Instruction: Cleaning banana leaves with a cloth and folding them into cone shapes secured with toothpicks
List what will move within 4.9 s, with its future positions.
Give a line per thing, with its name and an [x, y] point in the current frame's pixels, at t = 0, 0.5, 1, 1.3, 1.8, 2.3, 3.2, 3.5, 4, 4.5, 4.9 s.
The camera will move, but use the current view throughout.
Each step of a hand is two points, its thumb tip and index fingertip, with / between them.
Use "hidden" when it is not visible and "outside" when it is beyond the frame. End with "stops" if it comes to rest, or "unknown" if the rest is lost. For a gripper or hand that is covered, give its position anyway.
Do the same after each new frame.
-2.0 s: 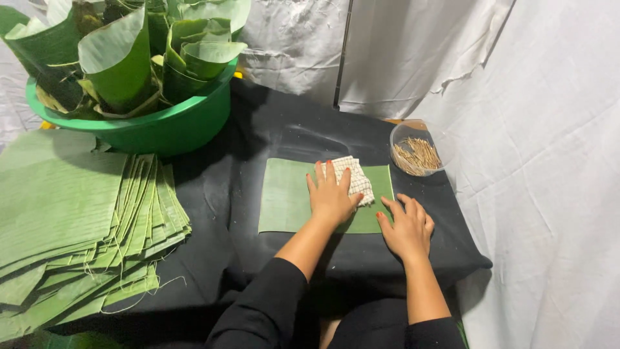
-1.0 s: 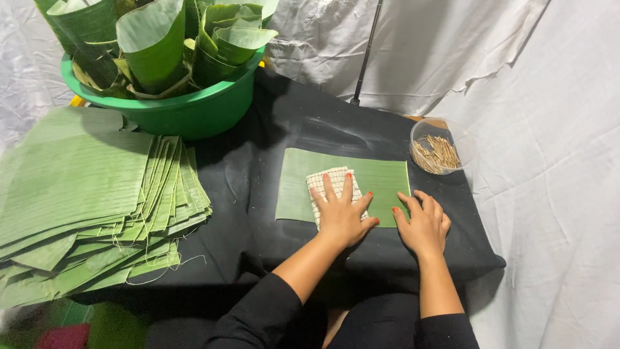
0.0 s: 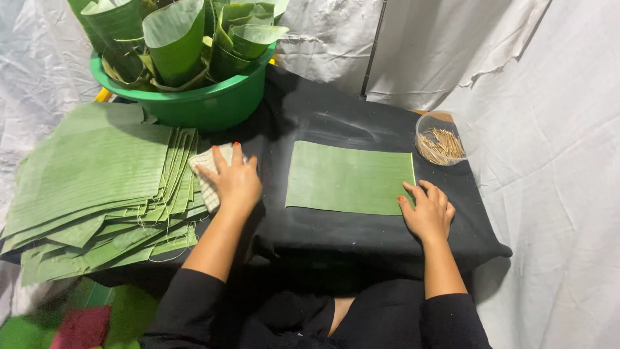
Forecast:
white checkered cloth: [215, 174] [221, 176] [221, 176] [221, 176] [221, 176] [221, 176] [221, 176] [226, 167] [235, 174] [346, 155] [369, 176]
green banana leaf piece: [351, 179] [351, 179] [353, 179] [351, 178] [347, 174] [361, 180] [362, 173] stops
left hand: [255, 168]/[255, 160] [287, 209]/[292, 194] [288, 198]/[287, 196] [288, 190]/[288, 188] [274, 173]/[276, 175] [288, 137]/[288, 140] [283, 179]/[275, 157] [257, 185]/[237, 152] [230, 182]/[223, 164] [318, 156]/[320, 140] [386, 180]/[377, 163]
right hand: [402, 199]/[406, 187] [402, 199]/[405, 186] [416, 197]/[416, 186] [397, 219]/[405, 194] [421, 195]/[414, 193] [441, 171]/[443, 163] [409, 196]/[408, 183] stops

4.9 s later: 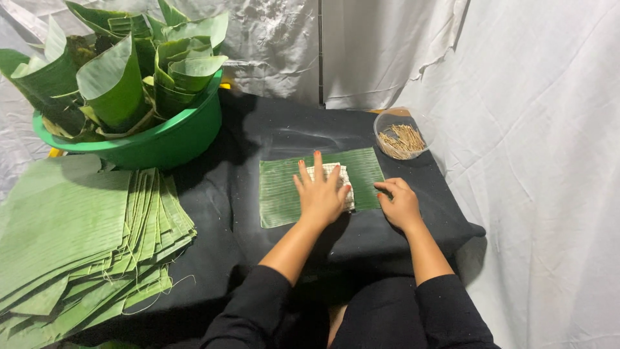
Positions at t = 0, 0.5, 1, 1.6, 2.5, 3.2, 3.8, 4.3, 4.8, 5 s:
white checkered cloth: [328, 186] [296, 190] [320, 181] [277, 180] [276, 166] [297, 196] [321, 199] [321, 206] [349, 195] [373, 192]
left hand: [348, 186]/[338, 170] [320, 198]/[311, 182] [332, 188]/[329, 174] [292, 186]/[286, 173] [288, 169]/[285, 157] [322, 202]/[311, 184] [318, 186]/[300, 163] [277, 210]/[268, 189] stops
right hand: [380, 197]/[374, 186] [379, 197]/[373, 187] [379, 198]/[372, 187] [379, 198]/[372, 187] [380, 199]/[372, 189] [378, 199]/[371, 189] [378, 197]/[371, 188] [339, 195]/[345, 183] [320, 203]/[323, 183] [356, 197]/[351, 180]

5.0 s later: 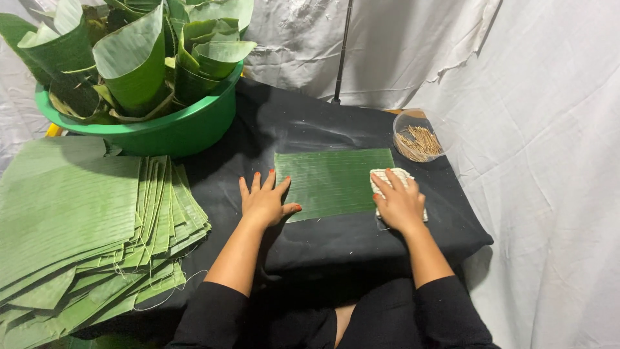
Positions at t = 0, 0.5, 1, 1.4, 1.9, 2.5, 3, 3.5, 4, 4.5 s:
white checkered cloth: [395, 192] [321, 177] [383, 170] [330, 165] [356, 169] [399, 188] [341, 200] [415, 200] [447, 206] [450, 208]
left hand: [299, 205]/[287, 180] [298, 209]/[288, 183] [299, 211]/[289, 182] [299, 210]/[288, 183] [298, 210]/[286, 183] [297, 210]/[286, 183] [297, 210]/[286, 182] [306, 223]/[288, 185] [297, 226]/[297, 205] [291, 208]/[299, 204]
right hand: [377, 196]/[373, 178] [307, 193]/[302, 176] [371, 170]/[367, 162] [318, 176]/[311, 162] [342, 173]/[341, 161] [383, 195]/[382, 177] [324, 213]/[319, 193] [407, 206]/[396, 189] [432, 209]/[425, 193] [414, 215]/[408, 196]

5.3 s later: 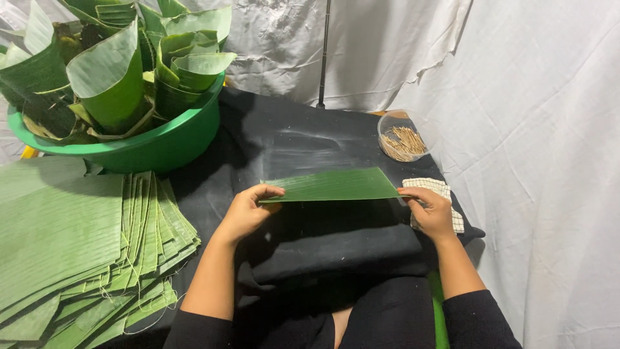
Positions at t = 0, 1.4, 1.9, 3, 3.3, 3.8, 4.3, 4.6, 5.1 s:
green banana leaf piece: [329, 186] [328, 190] [318, 187] [309, 193] [319, 194] [314, 190] [319, 193] [325, 196] [327, 198]
left hand: [278, 209]/[284, 196] [279, 211]/[266, 183] [260, 188]/[244, 174] [277, 201]/[267, 180] [282, 182]/[287, 161] [283, 190]/[277, 171] [288, 192]/[281, 166] [283, 191]/[299, 167] [284, 190]/[302, 170]
right hand: [405, 196]/[400, 193] [380, 189]/[379, 181] [370, 191]/[362, 179] [355, 201]/[358, 196] [356, 201]/[358, 198] [359, 202]/[360, 203] [359, 202]/[356, 201] [361, 195]/[356, 188] [357, 167]/[344, 159]

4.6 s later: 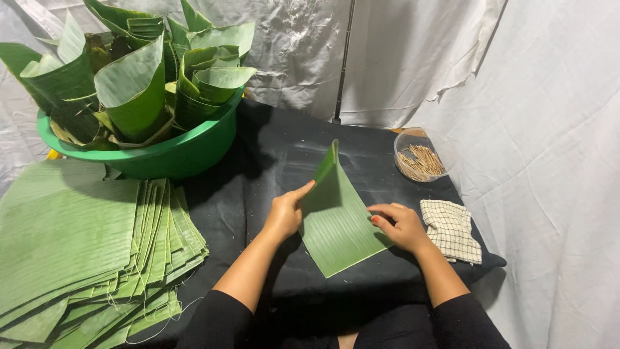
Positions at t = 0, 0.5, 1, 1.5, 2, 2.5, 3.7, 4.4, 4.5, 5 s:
green banana leaf piece: [337, 215] [339, 218] [341, 216] [342, 217] [341, 221] [342, 225] [317, 220] [309, 214] [312, 199] [317, 179]
left hand: [295, 208]/[313, 185] [296, 207]/[316, 188] [301, 208]/[320, 198] [305, 216]/[319, 206] [317, 220]/[315, 187] [312, 217]/[318, 197] [286, 208]/[290, 187] [275, 200]/[277, 184] [271, 201]/[276, 188] [285, 192]/[289, 199]
right hand: [375, 218]/[370, 210] [372, 188]/[359, 179] [351, 189]/[353, 166] [361, 172]/[349, 166] [344, 203]/[341, 189] [340, 205]/[337, 192] [347, 220]/[337, 200] [335, 227]/[326, 201] [345, 209]/[332, 202] [348, 185]/[355, 205]

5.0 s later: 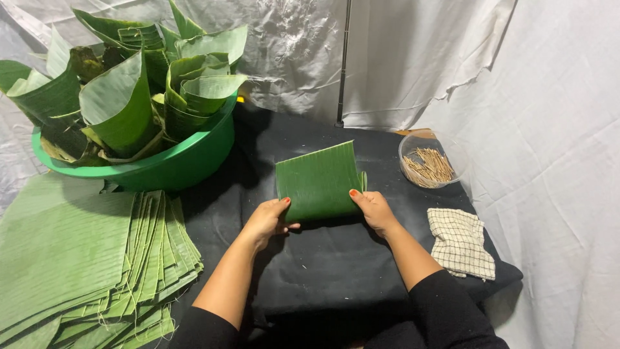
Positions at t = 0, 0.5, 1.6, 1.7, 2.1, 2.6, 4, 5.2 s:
green banana leaf piece: [319, 184] [319, 186] [327, 208] [324, 208] [321, 214] [317, 199] [323, 233] [390, 172]
left hand: [286, 199]/[291, 204] [323, 225]/[315, 182] [326, 260]/[332, 221] [325, 256]/[330, 218] [323, 249]/[330, 213] [318, 235]/[321, 204] [318, 240]/[304, 230] [397, 189]/[390, 177]
right hand: [351, 190]/[359, 211] [347, 197]/[364, 216] [336, 222]/[339, 217] [334, 217]/[334, 197] [334, 204]/[336, 168] [339, 218]/[348, 163] [323, 236]/[278, 187] [432, 195]/[433, 180]

